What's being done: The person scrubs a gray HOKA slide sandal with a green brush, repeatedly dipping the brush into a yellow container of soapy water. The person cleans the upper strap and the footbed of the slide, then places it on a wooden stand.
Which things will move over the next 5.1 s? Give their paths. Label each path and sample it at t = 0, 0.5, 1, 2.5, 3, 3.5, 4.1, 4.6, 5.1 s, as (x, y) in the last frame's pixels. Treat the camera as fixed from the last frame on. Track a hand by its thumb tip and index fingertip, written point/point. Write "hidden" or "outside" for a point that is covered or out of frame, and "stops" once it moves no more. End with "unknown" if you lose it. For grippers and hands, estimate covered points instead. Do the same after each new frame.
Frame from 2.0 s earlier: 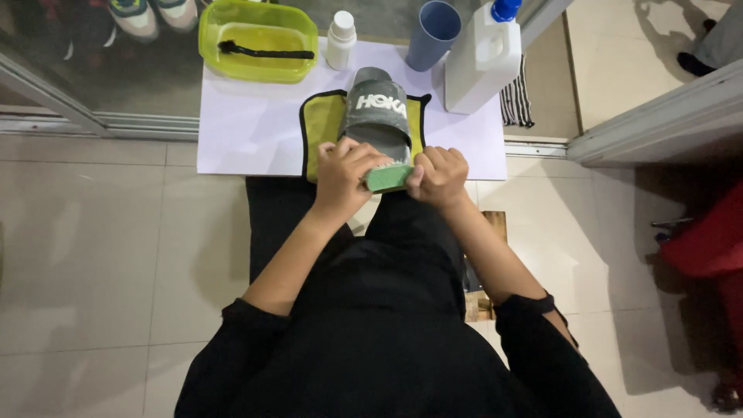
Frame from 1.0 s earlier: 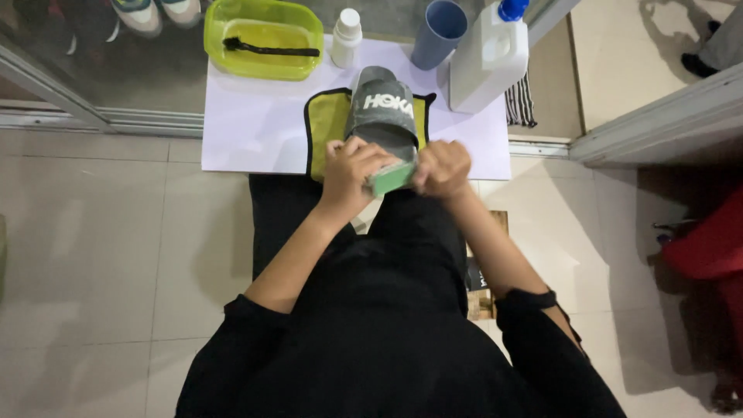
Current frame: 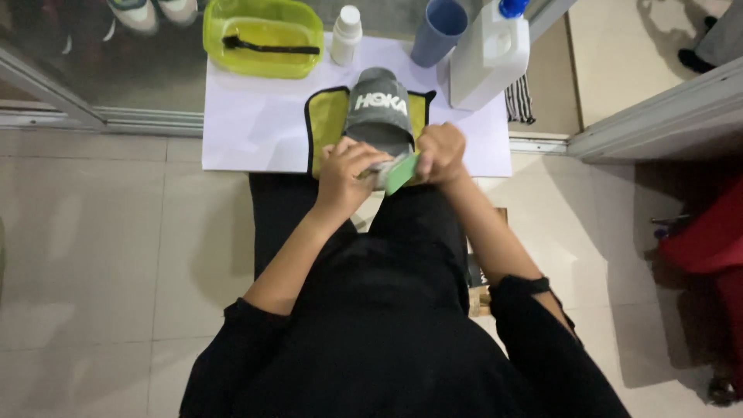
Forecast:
green scrub brush: (403, 172) (419, 151) (392, 175) (411, 163) (405, 165) (403, 163) (384, 180) (412, 160) (395, 160)
left hand: (383, 173)/(391, 161) (371, 170)/(376, 158) (375, 166)/(375, 157) (370, 172)/(374, 162) (370, 171)/(373, 158) (361, 173)/(370, 161) (364, 177)/(373, 166) stops
right hand: (426, 159)/(423, 155) (435, 139)/(433, 142) (410, 164)/(407, 159) (431, 151)/(428, 149) (427, 155)/(422, 155) (422, 150)/(416, 151) (406, 167)/(404, 167) (431, 151)/(424, 153) (417, 151)/(412, 151)

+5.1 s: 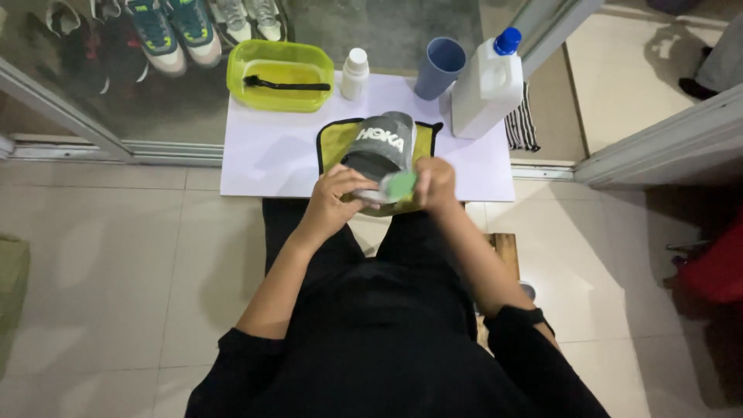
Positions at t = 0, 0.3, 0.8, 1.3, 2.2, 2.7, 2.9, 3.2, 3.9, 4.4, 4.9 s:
green scrub brush: (402, 185) (414, 179) (396, 200) (424, 172) (396, 197) (421, 158) (398, 190) (407, 176) (413, 192) (388, 197) (408, 198)
left hand: (375, 202)/(377, 190) (373, 199)/(377, 187) (374, 198)/(377, 186) (378, 205)/(380, 193) (367, 189)/(370, 178) (364, 190)/(367, 180) (364, 185)/(369, 177) (371, 192)/(374, 179) (377, 194)/(379, 181) (391, 200)/(392, 181) (381, 195)/(392, 186)
right hand: (422, 176)/(418, 176) (431, 172)/(425, 176) (414, 186)/(411, 188) (445, 163)/(439, 172) (408, 189)/(402, 190) (437, 160)/(431, 174) (414, 182)/(402, 192) (418, 179)/(411, 177) (431, 187)/(426, 188) (418, 201)/(417, 195) (433, 191)/(432, 192)

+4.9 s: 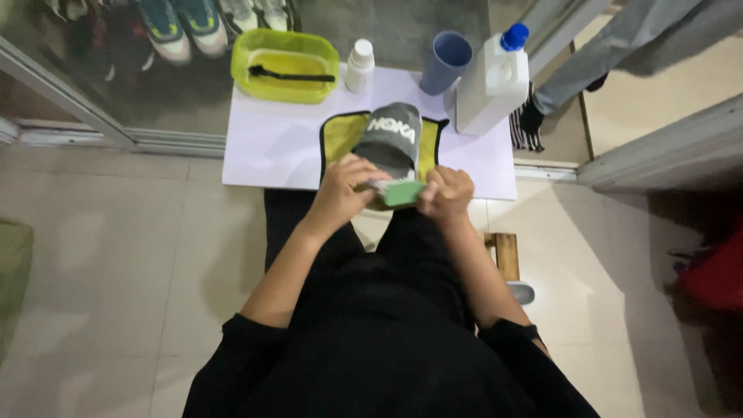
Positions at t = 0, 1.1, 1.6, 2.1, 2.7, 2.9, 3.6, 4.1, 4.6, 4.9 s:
gray HOKA slide sandal: (389, 143) (399, 145) (407, 117) (398, 151) (407, 159) (403, 155) (355, 149) (334, 142) (337, 138) (343, 143)
green scrub brush: (405, 193) (428, 202) (459, 204) (472, 193) (476, 188) (477, 187) (433, 104) (285, 58) (284, 65) (304, 40)
left hand: (378, 189)/(390, 179) (372, 183)/(382, 180) (403, 143)/(407, 146) (429, 185)/(418, 175) (373, 167)/(406, 128) (377, 171)/(388, 138) (355, 169)/(343, 148) (318, 156)/(317, 148) (332, 156)/(312, 121) (322, 171)/(317, 147)
right hand: (431, 186)/(430, 187) (447, 204)/(438, 206) (472, 204)/(454, 213) (486, 199)/(464, 212) (489, 199)/(466, 212) (486, 198)/(465, 212) (437, 120)/(440, 120) (318, 65)/(312, 67) (294, 68)/(307, 71) (314, 48)/(319, 56)

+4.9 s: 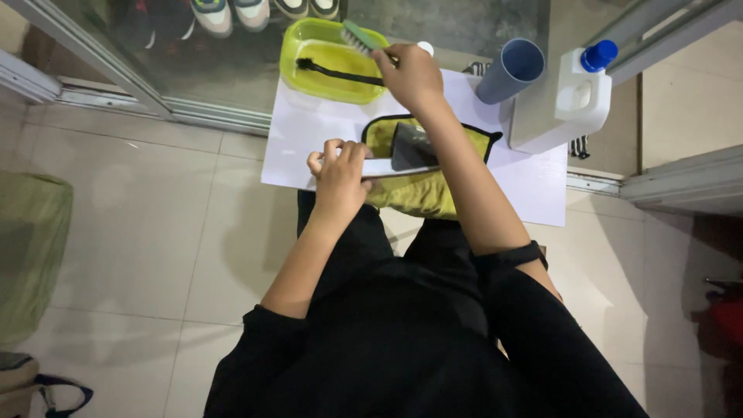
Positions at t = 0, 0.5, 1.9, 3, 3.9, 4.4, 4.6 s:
gray HOKA slide sandal: (394, 158) (398, 163) (397, 160) (401, 162) (405, 164) (407, 172) (408, 175)
green scrub brush: (365, 41) (368, 47) (350, 54) (364, 72) (455, 62) (489, 175) (479, 179)
left hand: (367, 183)/(366, 160) (401, 186)/(390, 166) (409, 182)/(392, 165) (409, 182)/(391, 166) (411, 189)/(408, 143) (451, 185)/(453, 154) (451, 188)/(453, 159)
right hand: (375, 52)/(378, 58) (385, 60)/(396, 71) (379, 64)/(376, 72) (395, 85)/(391, 89) (469, 94)/(468, 70) (498, 191)/(493, 186) (497, 192)/(490, 213)

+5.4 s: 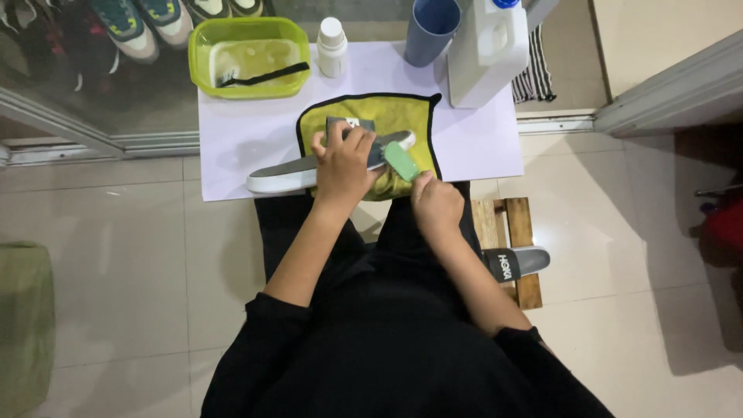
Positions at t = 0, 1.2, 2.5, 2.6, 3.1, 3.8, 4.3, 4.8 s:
green scrub brush: (403, 163) (416, 150) (424, 134) (410, 138) (406, 143) (414, 144) (412, 144) (384, 148)
left hand: (388, 158)/(372, 139) (384, 157)/(367, 136) (381, 157)/(366, 139) (380, 158)/(364, 136) (383, 157)/(366, 137) (378, 158)/(366, 140) (381, 153)/(364, 134) (371, 162)/(368, 133)
right hand: (426, 174)/(428, 196) (437, 158)/(436, 176) (443, 122)/(443, 130) (429, 123)/(430, 131) (426, 125)/(424, 128) (433, 127)/(434, 131) (430, 128)/(432, 133) (405, 127)/(412, 135)

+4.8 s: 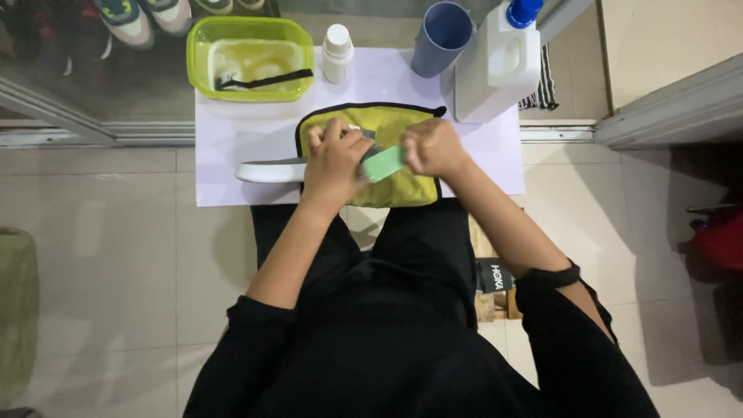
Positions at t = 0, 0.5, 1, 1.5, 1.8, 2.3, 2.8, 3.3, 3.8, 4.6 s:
green scrub brush: (385, 163) (417, 146) (385, 158) (375, 167) (421, 121) (394, 161) (408, 171) (423, 151) (398, 171) (411, 171)
left hand: (372, 178)/(371, 149) (380, 169)/(369, 143) (374, 171)/(369, 148) (370, 162)/(365, 150) (380, 173)/(369, 144) (379, 180)/(371, 150) (380, 172)/(370, 144) (383, 181)/(374, 152) stops
right hand: (409, 144)/(415, 150) (434, 132)/(441, 141) (397, 135)/(412, 133) (390, 146)/(403, 140) (440, 103)/(451, 112) (415, 150)/(420, 163) (430, 159)/(433, 171) (446, 157)/(448, 177) (422, 181)/(420, 202) (432, 186)/(420, 208)

